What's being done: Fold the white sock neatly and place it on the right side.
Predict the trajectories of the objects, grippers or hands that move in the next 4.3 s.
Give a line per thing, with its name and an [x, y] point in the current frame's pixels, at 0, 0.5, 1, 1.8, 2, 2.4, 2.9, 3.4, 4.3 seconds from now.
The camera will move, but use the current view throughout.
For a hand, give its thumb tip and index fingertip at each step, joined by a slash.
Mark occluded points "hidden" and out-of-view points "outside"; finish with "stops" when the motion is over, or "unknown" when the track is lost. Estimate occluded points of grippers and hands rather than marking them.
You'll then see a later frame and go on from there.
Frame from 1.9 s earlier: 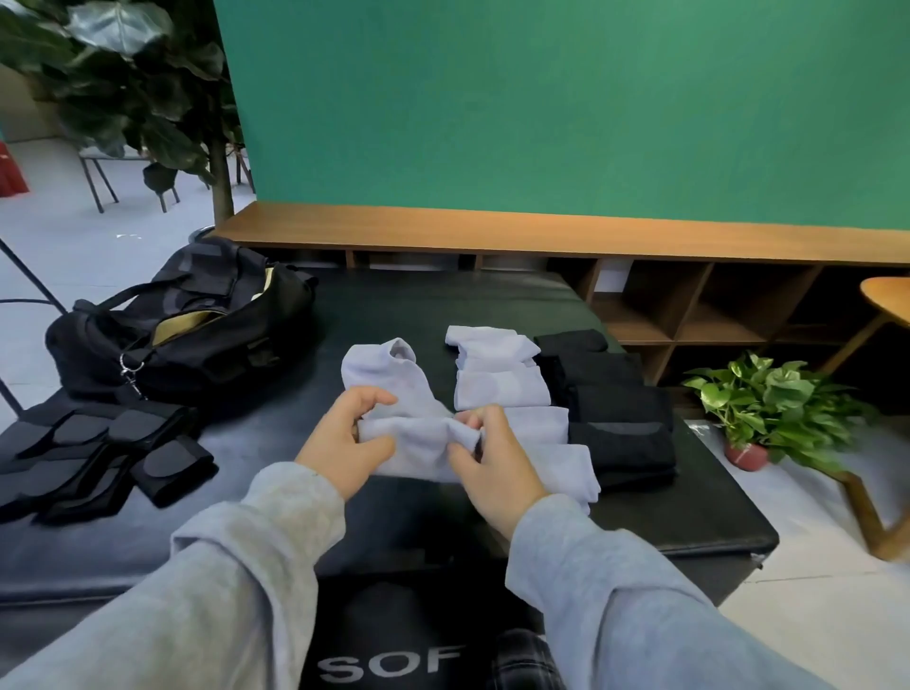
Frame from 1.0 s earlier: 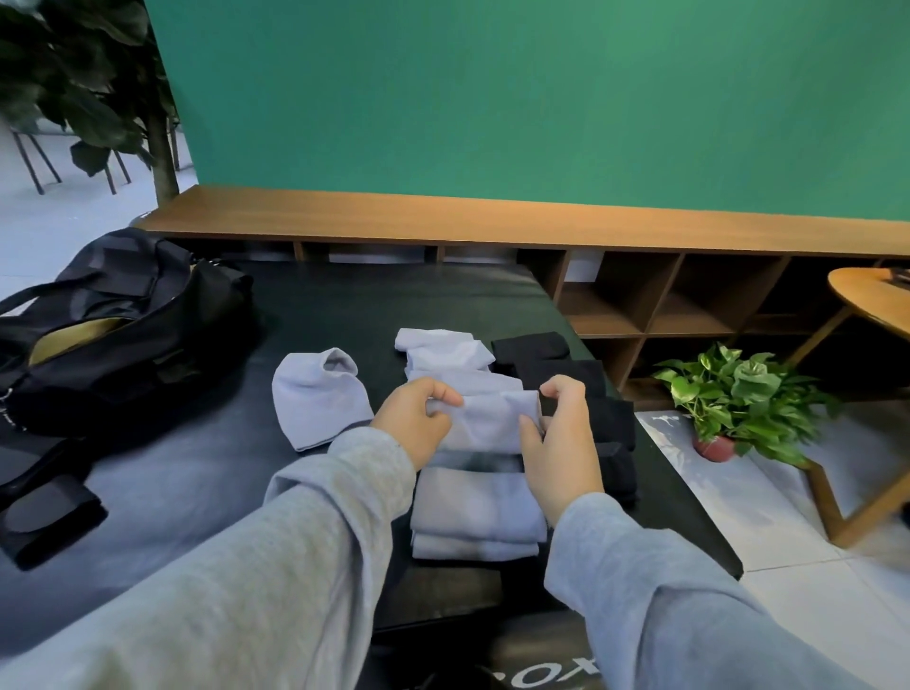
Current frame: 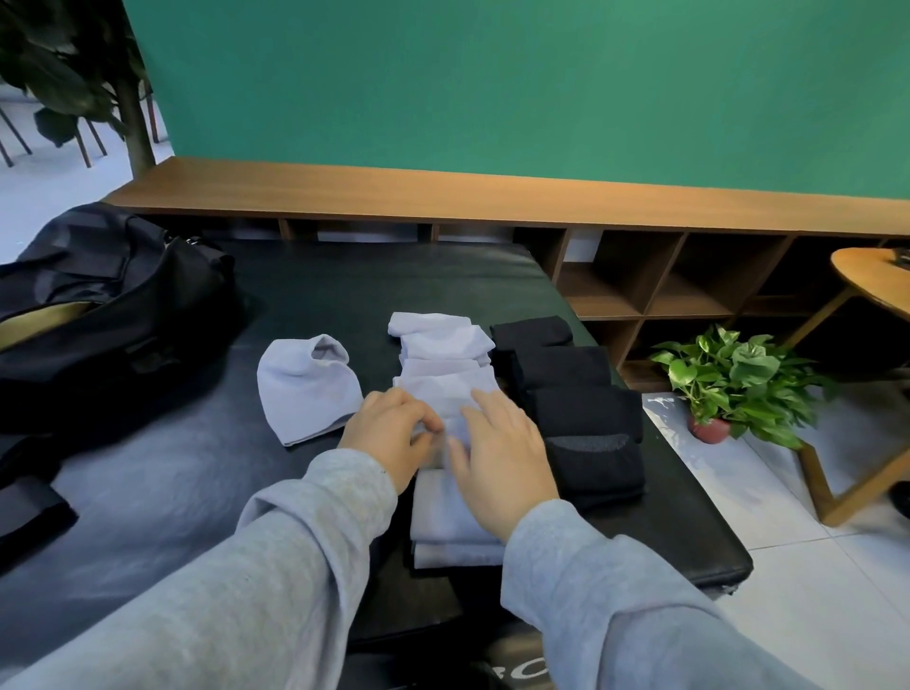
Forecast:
white sock: [452, 427] [462, 441] [465, 440] stops
white sock: [307, 388] [307, 377] [308, 381] [273, 460] [258, 470] [255, 500] [260, 507] [244, 524] [248, 505]
left hand: [427, 424]/[439, 418] [345, 412]/[347, 386] [319, 413]/[319, 412] [278, 508]/[295, 492] [267, 538]/[287, 522] [262, 588]/[255, 545] [252, 598]/[256, 556] [253, 602]/[248, 588] [206, 592]/[247, 551]
right hand: [452, 426]/[460, 396] [412, 452]/[458, 395] [415, 449]/[454, 396] [318, 486]/[316, 422] [287, 552]/[276, 492] [293, 591]/[284, 522] [306, 580]/[300, 550] [324, 607]/[299, 566] [305, 492]/[297, 440]

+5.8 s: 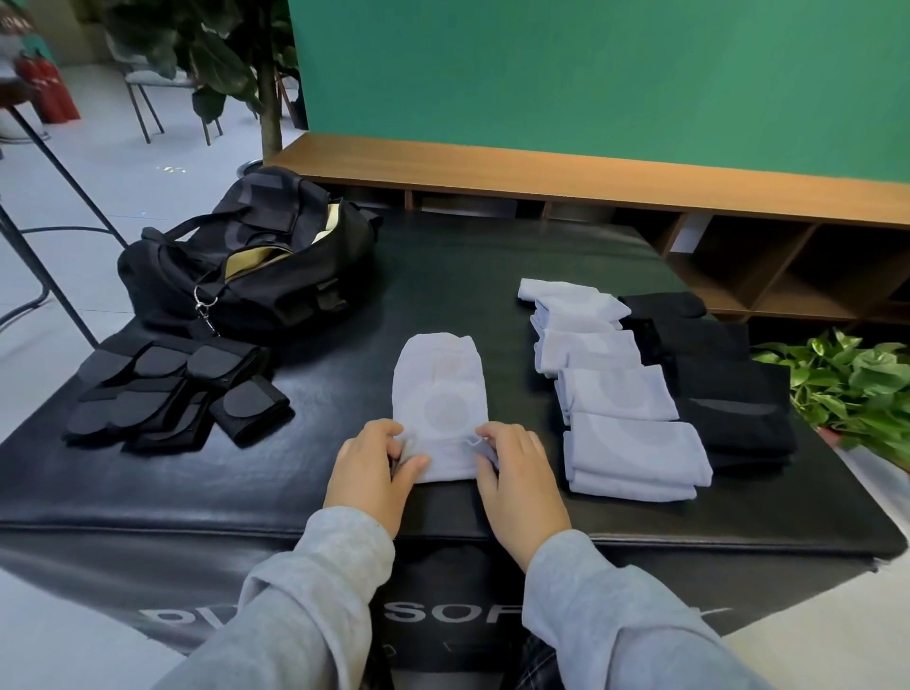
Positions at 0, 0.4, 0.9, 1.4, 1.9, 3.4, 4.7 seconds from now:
left hand: [418, 451]/[399, 423] [410, 431]/[393, 443] [395, 439]/[408, 438] [427, 466]/[427, 435] [410, 443]/[424, 430] [413, 451]/[421, 407] [417, 439]/[414, 408]
right hand: [476, 448]/[474, 426] [483, 432]/[486, 438] [488, 436]/[488, 420] [478, 462]/[465, 419] [482, 440]/[473, 434] [478, 456]/[468, 410] [469, 450]/[477, 401]

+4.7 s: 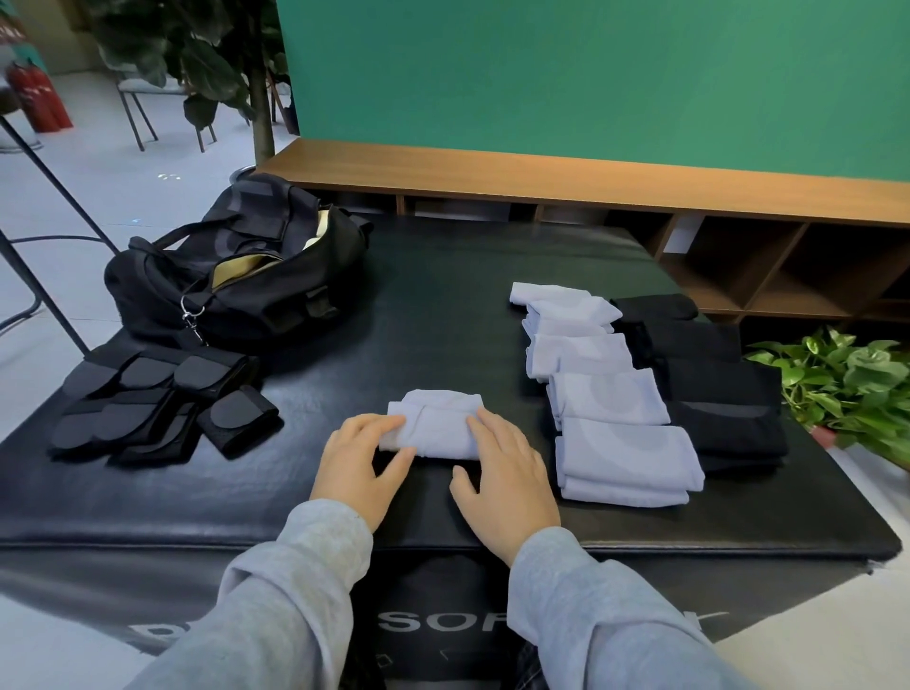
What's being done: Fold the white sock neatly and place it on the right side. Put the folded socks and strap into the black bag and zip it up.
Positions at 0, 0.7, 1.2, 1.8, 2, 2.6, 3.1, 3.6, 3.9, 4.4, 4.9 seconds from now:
white sock: [434, 425] [434, 430] [431, 433] [443, 432] [432, 430] [507, 412] [624, 424] [619, 428] [618, 435] [600, 427] [660, 421]
left hand: [406, 447]/[403, 415] [392, 450]/[394, 409] [401, 445]/[399, 411] [418, 431]/[409, 402] [411, 425]/[376, 399] [496, 415]/[509, 409] [612, 443]/[632, 391] [589, 411]/[599, 416] [602, 453]/[609, 448] [570, 409]/[584, 393] [390, 336]/[366, 267]
right hand: [459, 457]/[467, 407] [463, 466]/[463, 452] [462, 451]/[469, 431] [465, 454]/[477, 433] [457, 458]/[457, 445] [503, 412]/[526, 345] [645, 402]/[670, 380] [659, 425]/[659, 404] [646, 431]/[656, 409] [620, 380]/[615, 358] [461, 329]/[470, 287]

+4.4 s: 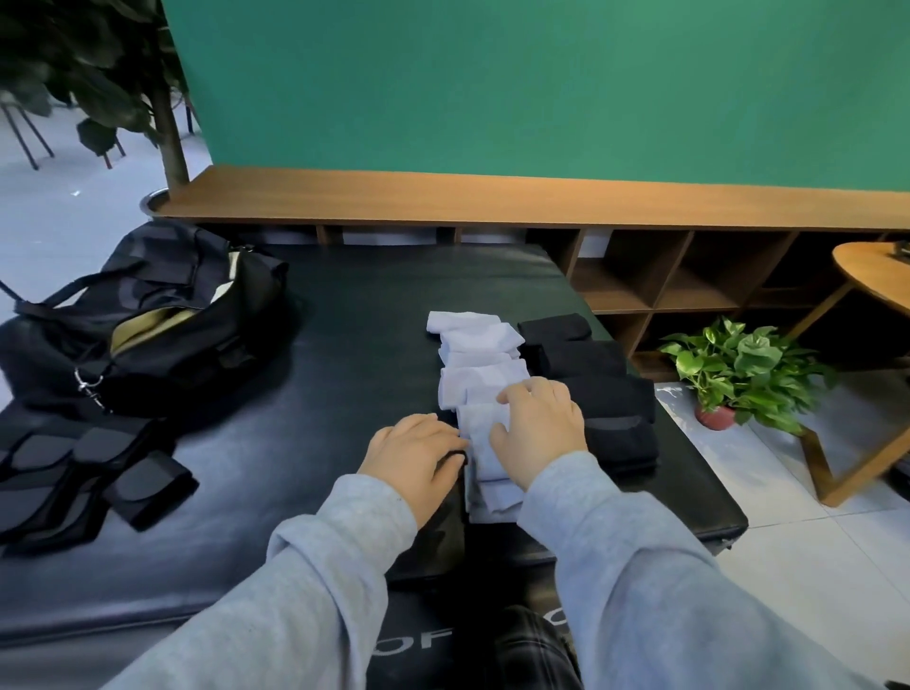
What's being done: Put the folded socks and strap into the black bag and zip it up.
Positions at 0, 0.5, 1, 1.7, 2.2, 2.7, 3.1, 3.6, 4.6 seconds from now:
white sock: [493, 452] [534, 441] stops
black duffel bag: [146, 324] [146, 324] [146, 324] [169, 305] [238, 313] [293, 338] [316, 363] [323, 375] [327, 389]
left hand: [460, 443]/[475, 425] [291, 389]/[261, 324] [154, 383]/[117, 337] [207, 337]/[200, 330] [308, 340]/[310, 329] [354, 385]/[377, 363] [336, 426]/[368, 407] [299, 380]/[320, 344] [273, 406]/[272, 409]
right hand: [503, 412]/[501, 389] [355, 380]/[364, 337] [257, 365]/[266, 316] [269, 360]/[274, 321] [318, 353]/[319, 313] [380, 388]/[372, 380] [385, 420]/[388, 411] [398, 407]/[388, 414] [384, 405]/[414, 431]

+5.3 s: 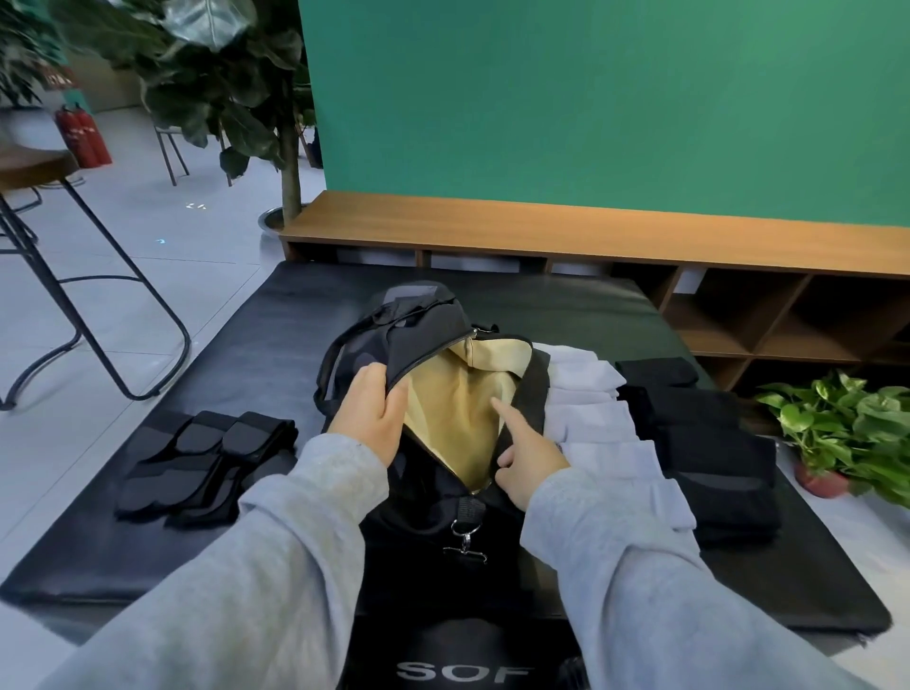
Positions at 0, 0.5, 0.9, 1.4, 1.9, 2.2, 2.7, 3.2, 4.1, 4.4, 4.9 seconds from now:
white sock: [654, 499] [654, 499] [654, 499] [654, 499] [654, 499] [623, 506] [628, 533] [637, 548] [622, 534] [615, 536] [609, 533]
black duffel bag: [434, 413] [445, 424] [442, 440] [440, 460] [444, 464] stops
folded white socks: hidden hidden hidden [597, 549] [597, 549] [603, 550] [609, 575] [614, 593] [600, 579] [590, 577] [582, 573]
left hand: [400, 376]/[391, 400] [356, 359]/[357, 360] [339, 424]/[389, 398] [364, 444]/[366, 389] [361, 466]/[368, 402] [358, 469]/[371, 407] [360, 471]/[367, 409] [361, 476]/[367, 410] [360, 483]/[367, 421] [360, 484]/[370, 424] [361, 486]/[373, 429]
right hand: [503, 468]/[491, 398] [556, 415]/[519, 396] [554, 439]/[519, 431] [592, 495]/[571, 489] [591, 559]/[616, 493] [583, 563]/[600, 488] [592, 534]/[597, 536] [621, 552]/[645, 525] [612, 547]/[613, 512] [598, 549]/[600, 509] [587, 560]/[586, 515]

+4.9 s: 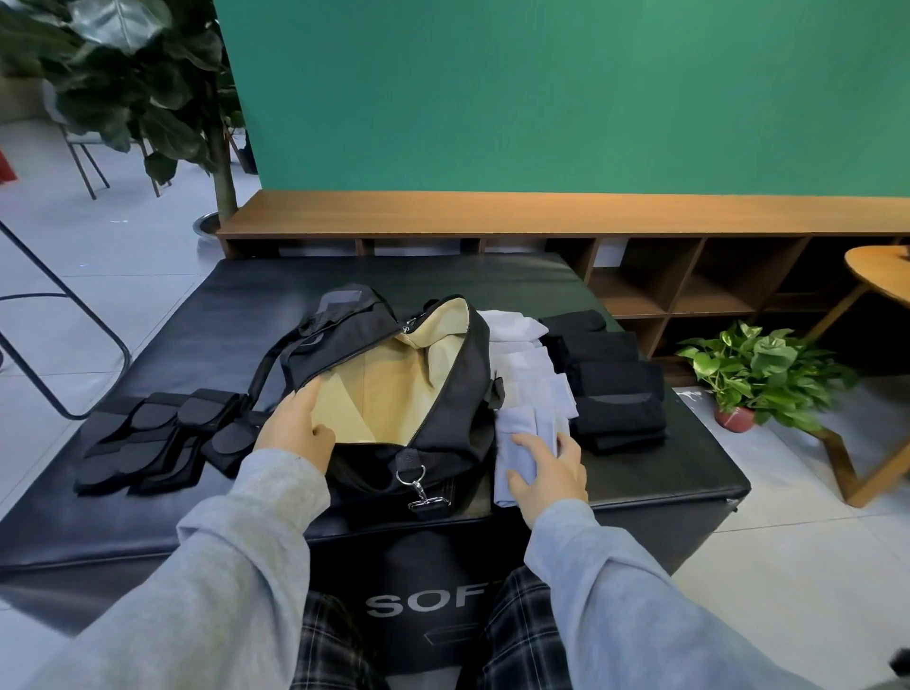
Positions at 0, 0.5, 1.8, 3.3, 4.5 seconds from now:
white sock: [530, 445] [525, 421] [377, 309] [323, 298] [318, 300]
black duffel bag: [387, 405] [382, 404] [387, 379] [367, 359] [367, 354]
folded white socks: [509, 478] [508, 456] [383, 372] hidden hidden
left hand: [311, 424]/[318, 378] [300, 428]/[316, 363] [334, 317]/[335, 271] [302, 337]/[319, 264] [288, 337]/[309, 266]
right hand: [513, 469]/[511, 435] [520, 452]/[509, 415] [391, 368]/[381, 339] [334, 357]/[324, 333] [332, 375]/[324, 369]

